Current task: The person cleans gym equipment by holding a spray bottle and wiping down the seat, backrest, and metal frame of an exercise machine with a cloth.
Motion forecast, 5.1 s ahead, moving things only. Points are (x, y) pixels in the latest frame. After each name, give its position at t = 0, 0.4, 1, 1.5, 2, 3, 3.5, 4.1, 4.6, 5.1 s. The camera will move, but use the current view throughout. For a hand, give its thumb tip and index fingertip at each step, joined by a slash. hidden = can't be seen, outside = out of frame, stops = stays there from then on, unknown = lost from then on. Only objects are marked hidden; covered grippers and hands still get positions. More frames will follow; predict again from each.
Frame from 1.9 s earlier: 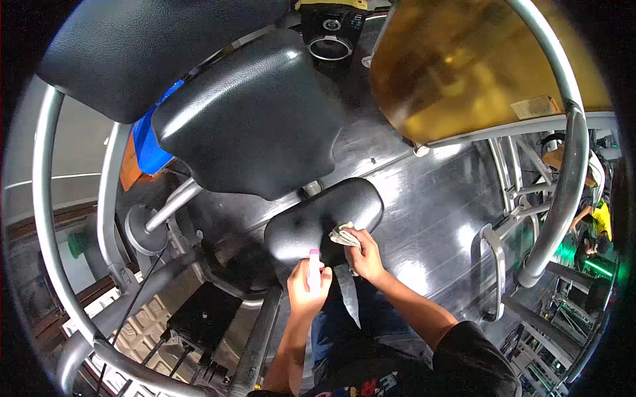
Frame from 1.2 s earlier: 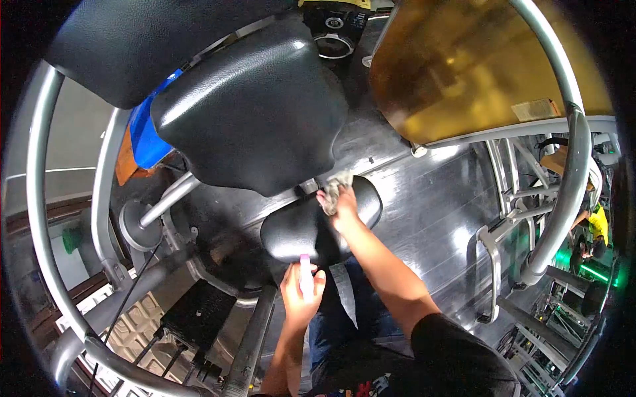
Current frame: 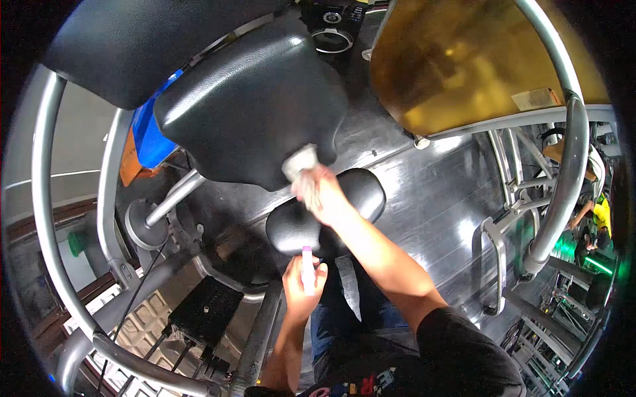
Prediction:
spray bottle with pink nozzle: (308, 270) (298, 277) (299, 275) (308, 268) (316, 264) (319, 204) (345, 163) (341, 185) (347, 218) (365, 256)
off-white cleaning cloth: (302, 169) (343, 181) (331, 189) (348, 171) (315, 180) (388, 159) (399, 137) (401, 152) (389, 117) (362, 171)
left hand: (323, 265)/(315, 263) (313, 273)/(305, 271) (315, 270)/(309, 267) (325, 264)/(318, 260) (333, 261)/(326, 257) (338, 209)/(330, 196) (367, 162)/(358, 162) (359, 182)/(351, 180) (368, 211)/(359, 209) (384, 244)/(374, 243)
right hand: (307, 169)/(297, 170) (346, 176)/(339, 173) (334, 183)/(326, 182) (355, 173)/(347, 170) (311, 179)/(312, 172) (398, 156)/(390, 152) (419, 131)/(397, 128) (420, 147)/(401, 146) (394, 122)/(391, 101) (366, 165)/(356, 144)

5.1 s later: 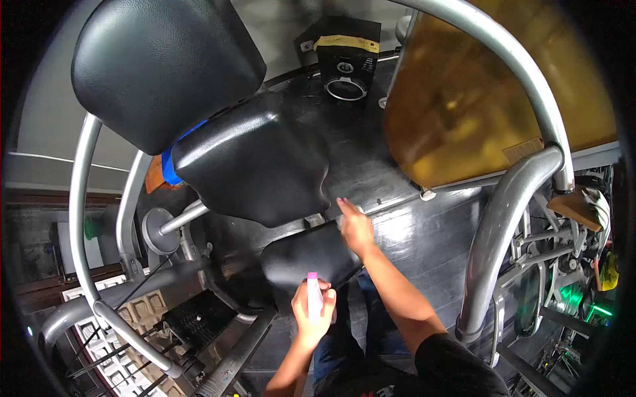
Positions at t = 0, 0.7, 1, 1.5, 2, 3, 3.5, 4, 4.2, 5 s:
spray bottle with pink nozzle: (314, 296) (301, 288) (312, 290) (301, 288) (301, 284) (302, 290) (293, 293) (310, 299) (306, 301) (291, 312)
off-white cleaning cloth: (341, 222) (338, 169) (346, 140) (339, 182) (284, 107) (329, 196) (333, 199) (339, 217) (333, 209) (318, 173)
left hand: (332, 289)/(324, 287) (319, 281)/(310, 277) (330, 287)/(322, 281) (321, 284)/(312, 278) (321, 281)/(312, 274) (322, 288)/(313, 281) (312, 288)/(304, 283) (327, 297)/(320, 290) (323, 299)/(317, 293) (307, 310)/(302, 304)
right hand: (346, 217)/(338, 197) (339, 182)/(336, 162) (347, 141)/(345, 133) (344, 188)/(340, 170) (294, 118)/(289, 91) (329, 187)/(330, 177) (333, 197)/(330, 186) (339, 214)/(336, 209) (336, 205)/(332, 202) (326, 189)/(317, 165)

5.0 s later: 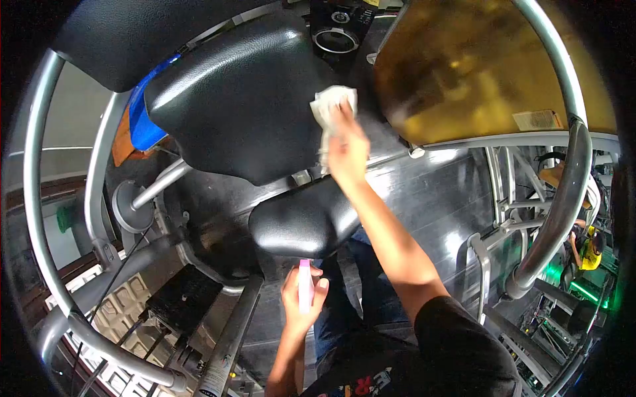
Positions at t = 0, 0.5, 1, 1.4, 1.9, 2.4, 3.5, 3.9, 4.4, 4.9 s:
spray bottle with pink nozzle: (305, 285) (301, 286) (292, 282) (297, 280) (288, 284) (291, 284) (305, 272) (305, 280) (278, 287) (268, 292)
off-white cleaning cloth: (333, 114) (355, 136) (312, 166) (309, 97) (309, 148) (348, 140) (357, 45) (341, 151) (274, 108) (270, 162)
left hand: (325, 281)/(318, 274) (319, 284)/(311, 277) (308, 278)/(302, 273) (313, 277)/(305, 272) (304, 279)/(297, 274) (310, 278)/(301, 275) (326, 268)/(317, 262) (323, 273)/(315, 269) (295, 280)/(286, 275) (285, 286)/(276, 283)
right hand: (340, 133)/(334, 104) (357, 141)/(359, 129) (318, 180)/(311, 158) (319, 116)/(312, 80) (326, 157)/(307, 135) (358, 136)/(351, 119) (353, 55)/(351, 29) (345, 148)/(338, 143) (281, 134)/(271, 102) (285, 158)/(270, 142)

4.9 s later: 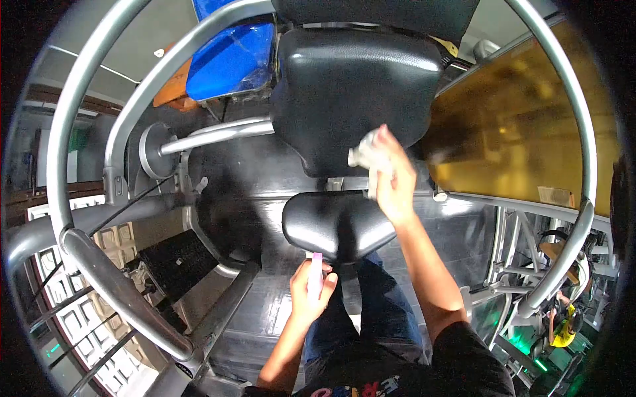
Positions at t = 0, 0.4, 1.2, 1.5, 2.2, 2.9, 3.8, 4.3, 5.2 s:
spray bottle with pink nozzle: (315, 277) (309, 272) (330, 269) (344, 259) (318, 246) (341, 266) (334, 279) (325, 287) (314, 287)
off-white cleaning cloth: (370, 157) (322, 164) (394, 212) (396, 218) (378, 229) (377, 180) (383, 180) (380, 188) (365, 195)
left hand: (335, 275)/(326, 270) (325, 272)/(318, 268) (345, 268)/(339, 266) (357, 257)/(351, 256) (330, 248)/(327, 247) (349, 268)/(346, 264) (345, 281)/(341, 275) (336, 290)/(332, 285) (325, 289)/(323, 284)
right hand: (384, 159)/(377, 140) (329, 178)/(315, 167) (398, 211)/(392, 208) (400, 218)/(396, 214) (382, 231)/(380, 225) (380, 172)/(383, 172) (387, 170)/(391, 171) (383, 180)/(386, 180) (368, 190)/(366, 186)

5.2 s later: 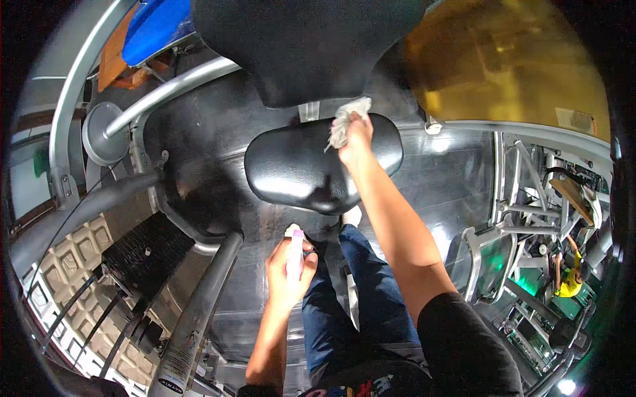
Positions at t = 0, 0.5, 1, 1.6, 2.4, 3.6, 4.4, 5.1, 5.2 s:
spray bottle with pink nozzle: (295, 255) (292, 258) (285, 267) (276, 275) (293, 273) (277, 249) (278, 270) (266, 274) (265, 276)
off-white cleaning cloth: (348, 119) (352, 117) (319, 125) (301, 98) (251, 95) (344, 219) (256, 160) (253, 149) (259, 174)
left hand: (312, 256)/(308, 248) (309, 257)/(303, 251) (304, 264)/(296, 258) (295, 274)/(286, 268) (308, 273)/(300, 267) (290, 244)/(286, 244) (292, 268)/(287, 264) (280, 270)/(274, 266) (279, 272)/(273, 268)
right hand: (351, 112)/(348, 107) (356, 110)/(351, 105) (322, 115)/(313, 113) (300, 106)/(303, 83) (264, 113)/(254, 104) (348, 219)/(341, 212) (268, 166)/(259, 159) (263, 165)/(252, 154) (269, 190)/(254, 179)

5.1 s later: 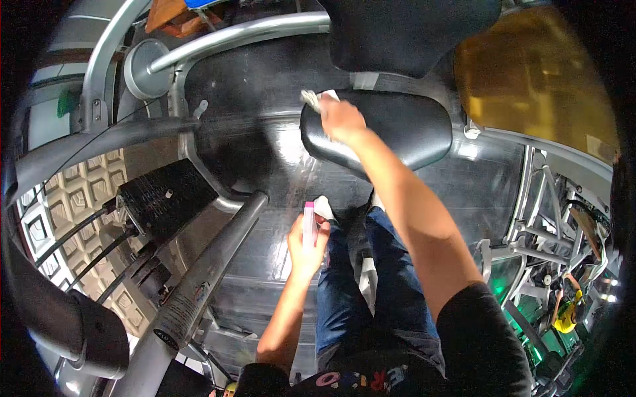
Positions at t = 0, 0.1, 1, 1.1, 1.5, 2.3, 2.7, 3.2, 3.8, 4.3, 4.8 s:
spray bottle with pink nozzle: (309, 225) (308, 227) (303, 233) (302, 232) (313, 226) (348, 211) (350, 228) (346, 232) (344, 237) (339, 238) (337, 243)
off-white cleaning cloth: (318, 100) (318, 126) (316, 172) (316, 175) (333, 113) (380, 206) (413, 144) (354, 127) (348, 110) (334, 187) (369, 187)
left hand: (326, 223)/(319, 218) (325, 225)/(319, 220) (320, 233)/(315, 226) (318, 231)/(314, 225) (331, 226)/(324, 221) (363, 215)/(355, 214) (364, 230)/(357, 228) (362, 231)/(354, 231) (357, 238)/(352, 234) (355, 237)/(348, 235) (352, 244)/(346, 242)
right hand: (325, 117)/(315, 106) (326, 143)/(311, 130) (313, 185)/(309, 187) (327, 173)/(312, 169) (337, 133)/(333, 115) (379, 210)/(376, 195) (416, 146)/(414, 133) (359, 149)/(352, 140) (355, 135)/(340, 110) (341, 203)/(337, 197) (372, 202)/(371, 200)

